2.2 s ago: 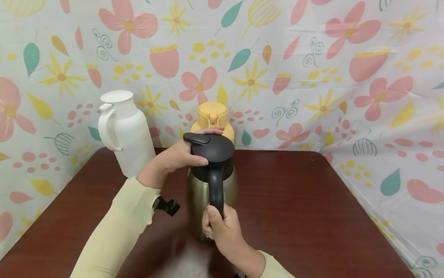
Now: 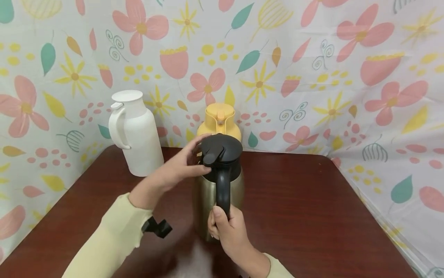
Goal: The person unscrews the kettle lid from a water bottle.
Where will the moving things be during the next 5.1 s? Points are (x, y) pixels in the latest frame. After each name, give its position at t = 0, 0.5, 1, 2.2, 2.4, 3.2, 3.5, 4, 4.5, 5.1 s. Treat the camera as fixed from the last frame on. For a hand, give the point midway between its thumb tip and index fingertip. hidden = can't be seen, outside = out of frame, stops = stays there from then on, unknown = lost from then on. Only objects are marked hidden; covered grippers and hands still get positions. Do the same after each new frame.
left hand: (223, 148) (223, 141) (230, 143) (235, 143) (236, 147) (226, 138) (229, 138) (235, 144) (234, 147) (226, 138)

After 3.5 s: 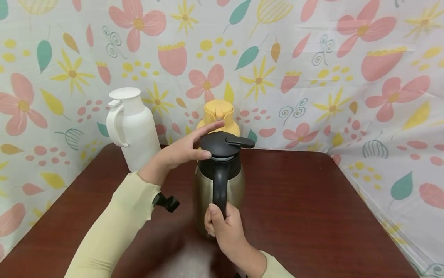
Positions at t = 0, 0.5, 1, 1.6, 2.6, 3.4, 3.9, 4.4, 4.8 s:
left hand: (227, 135) (233, 141) (232, 144) (224, 136) (230, 141) (228, 136) (230, 138) (228, 139) (227, 141)

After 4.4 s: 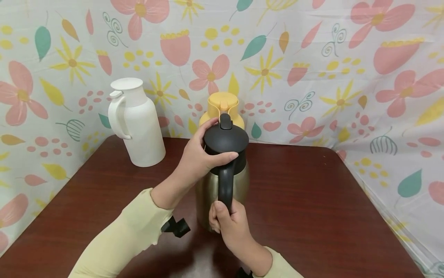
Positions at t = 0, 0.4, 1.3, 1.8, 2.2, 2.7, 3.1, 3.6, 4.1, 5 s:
black lid with pale gray stopper: (226, 139) (225, 138) (225, 138) (224, 138) (224, 139) (221, 135) (219, 134) (215, 134) (212, 133) (206, 133)
left hand: (234, 134) (233, 136) (229, 138) (229, 139) (227, 139) (224, 135) (221, 132) (217, 129) (214, 127) (207, 132)

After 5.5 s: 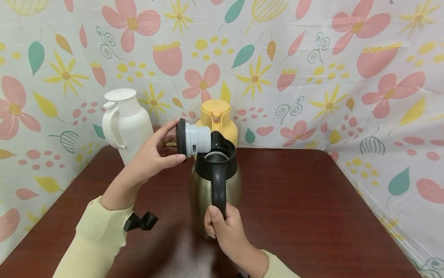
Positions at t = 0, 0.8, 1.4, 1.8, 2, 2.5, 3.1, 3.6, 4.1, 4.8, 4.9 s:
black lid with pale gray stopper: (192, 139) (167, 151) (163, 185) (161, 201) (158, 204) (162, 216) (165, 218) (166, 217) (170, 218) stops
left hand: (192, 136) (173, 153) (169, 185) (167, 203) (165, 206) (170, 217) (172, 220) stops

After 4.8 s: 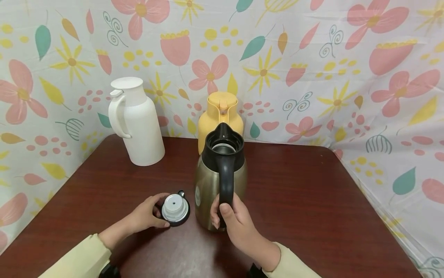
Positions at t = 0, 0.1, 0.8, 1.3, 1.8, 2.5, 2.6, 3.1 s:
steel thermos jug with black handle: (221, 183) (222, 183) (221, 184) (228, 181) (235, 179) (245, 176) (246, 175) hidden
black lid with pale gray stopper: (175, 208) (175, 208) (178, 208) (180, 207) (188, 204) (194, 201) (195, 200) hidden
left hand: (178, 212) (179, 212) (183, 211) (184, 210) (192, 206) (198, 203) (199, 202) unknown
right hand: (224, 207) (224, 207) (221, 205) (229, 202) (241, 200) (255, 197) (257, 196) unknown

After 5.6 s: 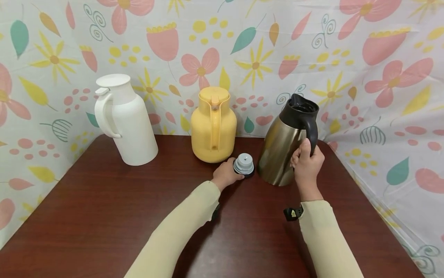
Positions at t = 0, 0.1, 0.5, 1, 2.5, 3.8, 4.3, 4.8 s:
steel thermos jug with black handle: (287, 142) (287, 141) (288, 136) (289, 134) (299, 127) stops
black lid with pale gray stopper: (243, 165) (244, 163) (247, 158) (249, 154) (256, 149) stops
left hand: (247, 168) (247, 166) (248, 163) (250, 160) (254, 156) (191, 124) (194, 118) (200, 119)
right hand: (309, 147) (309, 146) (310, 141) (310, 138) (322, 128) (275, 118) (259, 113) (242, 120)

